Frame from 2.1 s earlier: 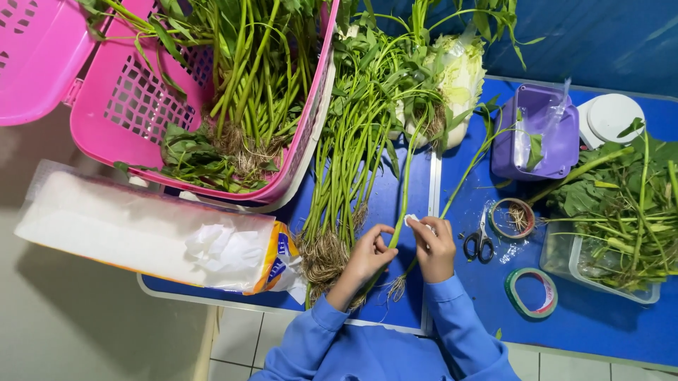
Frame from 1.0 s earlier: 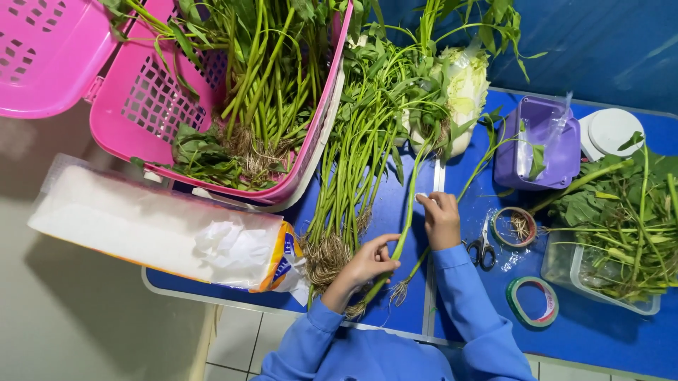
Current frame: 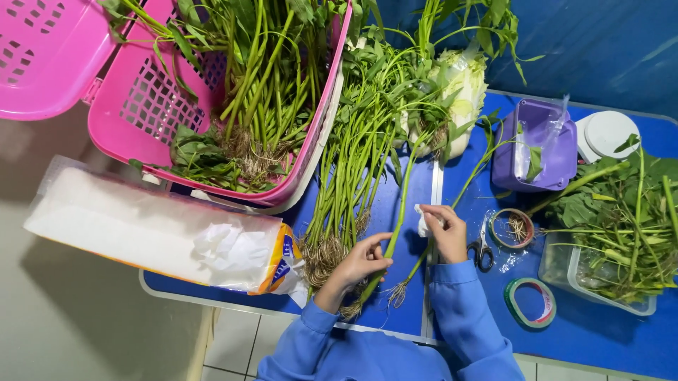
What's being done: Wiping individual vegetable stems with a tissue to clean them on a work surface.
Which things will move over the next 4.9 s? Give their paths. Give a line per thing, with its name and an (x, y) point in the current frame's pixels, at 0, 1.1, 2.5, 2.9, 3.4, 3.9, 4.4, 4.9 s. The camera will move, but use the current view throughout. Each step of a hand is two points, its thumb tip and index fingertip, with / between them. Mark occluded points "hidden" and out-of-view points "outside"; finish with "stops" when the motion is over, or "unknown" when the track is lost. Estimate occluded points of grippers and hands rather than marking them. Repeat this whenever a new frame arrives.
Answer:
crumpled white tissue: (423, 222) (405, 217) (403, 235) (399, 243) (399, 244) (399, 244) (400, 240) (399, 246)
thick water spinach stem with roots: (406, 188) (414, 191) (417, 195) (426, 197) (426, 197) (423, 197) stops
left hand: (392, 263)/(392, 235) (384, 243)/(390, 228) (388, 248)/(394, 232) (390, 279)/(401, 236) (387, 278)/(401, 233) stops
right hand: (426, 214)/(422, 208) (413, 221)/(403, 216) (412, 239)/(402, 235) (402, 247)/(393, 246) (408, 243)/(397, 243) (408, 242)/(396, 244) (408, 239)/(399, 241) (405, 244)/(397, 248)

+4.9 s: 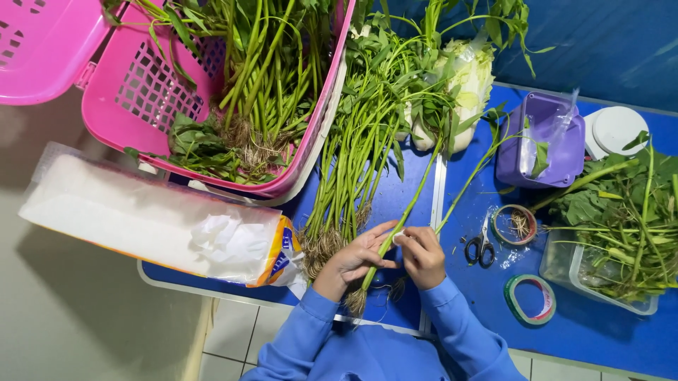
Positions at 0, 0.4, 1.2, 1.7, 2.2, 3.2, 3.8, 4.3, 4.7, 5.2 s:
crumpled white tissue: (398, 238) (408, 234) (391, 242) (396, 229) (420, 227) (475, 190) (481, 234) (416, 276) (415, 254) (423, 206)
thick water spinach stem with roots: (422, 187) (419, 189) (421, 189) (418, 190) (426, 190) (493, 171) (470, 187) stops
long water spinach stem with roots: hidden hidden hidden hidden hidden hidden (375, 181) (380, 184) (424, 182) (433, 187)
left hand: (382, 269)/(397, 223) (381, 267)/(396, 223) (384, 269)/(398, 227) (384, 268)/(396, 225) (384, 273)/(402, 227) (416, 262)/(425, 243) (380, 226)/(378, 212) (371, 212)/(369, 207) (392, 233)/(399, 221) (400, 246)/(407, 229)
right hand: (405, 237)/(397, 240) (418, 233)/(406, 236) (392, 244)/(391, 237) (401, 231)/(397, 230) (426, 217)/(424, 200) (489, 161)/(499, 150) (494, 214)/(497, 202) (404, 273)/(416, 260) (415, 249)/(412, 246) (433, 208)/(424, 202)

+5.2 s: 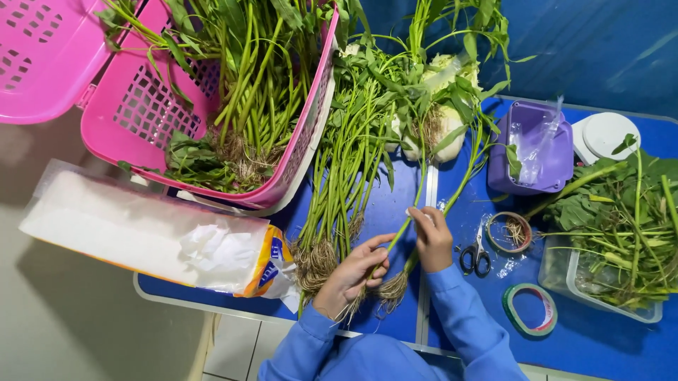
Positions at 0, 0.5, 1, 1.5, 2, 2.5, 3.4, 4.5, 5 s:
crumpled white tissue: (409, 213) (397, 221) (401, 241) (417, 234) (395, 247) (405, 247) (447, 223) (435, 208) (432, 231)
long water spinach stem with roots: (418, 194) (408, 200) (400, 198) (392, 200) (402, 204) (416, 202) (426, 200) stops
left hand: (388, 253)/(395, 236) (388, 259)/(388, 241) (388, 256)/(387, 234) (375, 247)/(381, 239) (390, 264)/(388, 248) (389, 263)/(391, 249) (384, 265)/(388, 250) (386, 263)/(394, 255) (378, 257)/(386, 241)
right hand: (419, 215)/(409, 209) (409, 223)/(396, 218) (398, 240)/(382, 236) (426, 232)/(417, 221) (397, 250)/(385, 245) (400, 247)/(388, 240) (454, 223)/(451, 211) (437, 215)/(434, 205) (445, 228)/(435, 215)

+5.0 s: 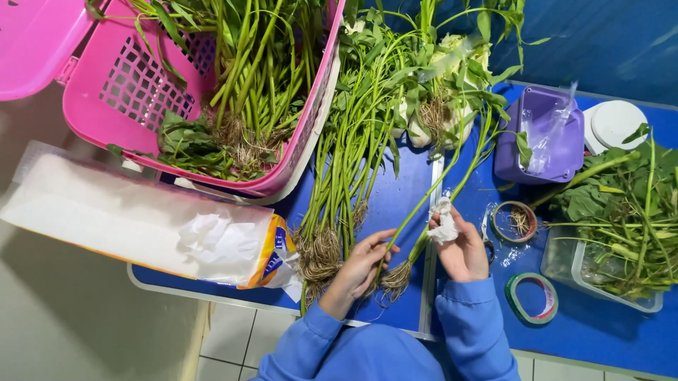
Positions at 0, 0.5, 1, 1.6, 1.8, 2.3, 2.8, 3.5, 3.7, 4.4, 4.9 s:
crumpled white tissue: (443, 222) (397, 242) (403, 236) (396, 249) (396, 245) (395, 249) (395, 247) (411, 231) (403, 242) (447, 225) (496, 200)
long water spinach stem with roots: (433, 188) (415, 188) (409, 189) (416, 191) (410, 192) (407, 189) (410, 190) (418, 191) (410, 193) (448, 199) (485, 200)
left hand: (387, 248)/(394, 232) (401, 260)/(397, 234) (401, 266)/(394, 228) (398, 270)/(396, 232) (395, 275)/(395, 229) (395, 271)/(398, 226) (393, 278)/(399, 236) (393, 281)/(400, 239) (390, 279)/(397, 235) (389, 295)/(412, 261) (406, 281)/(428, 252)
right hand: (457, 219)/(445, 206) (405, 251)/(397, 243) (409, 250)/(400, 235) (405, 252)/(392, 257) (407, 247)/(393, 252) (401, 252)/(388, 250) (392, 251)/(387, 246) (409, 232)/(404, 228) (403, 248)/(397, 242) (443, 215)/(426, 202) (484, 185)/(511, 165)

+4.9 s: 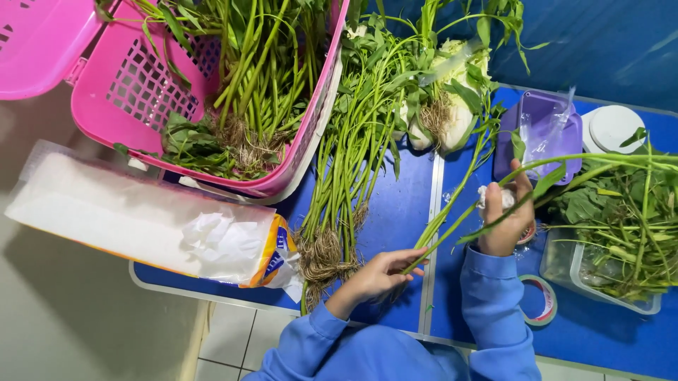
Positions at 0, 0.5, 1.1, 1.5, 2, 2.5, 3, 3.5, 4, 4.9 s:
crumpled white tissue: (495, 199) (464, 191) (449, 237) (416, 238) (419, 145) (422, 87) (489, 89) (421, 221) (409, 201) (349, 339)
long water spinach stem with roots: (484, 198) (467, 175) (461, 187) (461, 187) hidden hidden hidden hidden hidden hidden
thin water spinach stem with roots: hidden hidden hidden hidden (392, 179) (414, 186) (398, 199) (409, 175) (412, 183) (405, 119)
left hand: (405, 279)/(428, 250) (420, 269)/(423, 243) (357, 181)/(345, 175) (351, 176)/(346, 171) (416, 211)/(415, 203) (442, 269)/(437, 272) (400, 249)/(400, 222) (397, 216)/(400, 197) (392, 232)/(400, 212) (409, 126)/(410, 103)
right hand: (483, 184)/(510, 165) (460, 183)/(475, 167) (448, 224)/(443, 211) (411, 226)/(403, 215) (371, 113)/(364, 108) (424, 87)/(420, 84) (494, 65)/(498, 74) (414, 220)/(416, 203) (420, 207)/(405, 199) (327, 327)/(338, 325)

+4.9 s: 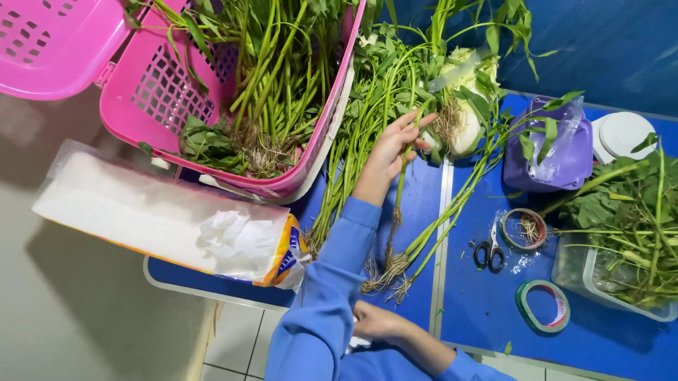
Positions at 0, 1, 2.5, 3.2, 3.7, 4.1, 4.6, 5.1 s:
crumpled white tissue: (358, 342) hidden (423, 228) (415, 220) (415, 227) (414, 232) (426, 215) (413, 217)
thin water spinach stem with roots: (414, 125) (407, 134) (401, 176) (429, 187) stops
left hand: (418, 132)/(418, 109) (406, 141)/(421, 132) (400, 237)/(393, 202) (406, 251)/(411, 232) (405, 256)/(415, 231) (398, 251)/(406, 224) stops
right hand: (336, 329)/(347, 328) (394, 255)/(395, 240) (426, 234)/(425, 216) (425, 224)/(414, 210) (422, 229)/(407, 225) (408, 238)/(406, 221) (429, 220)/(425, 208) (420, 219)/(411, 212)

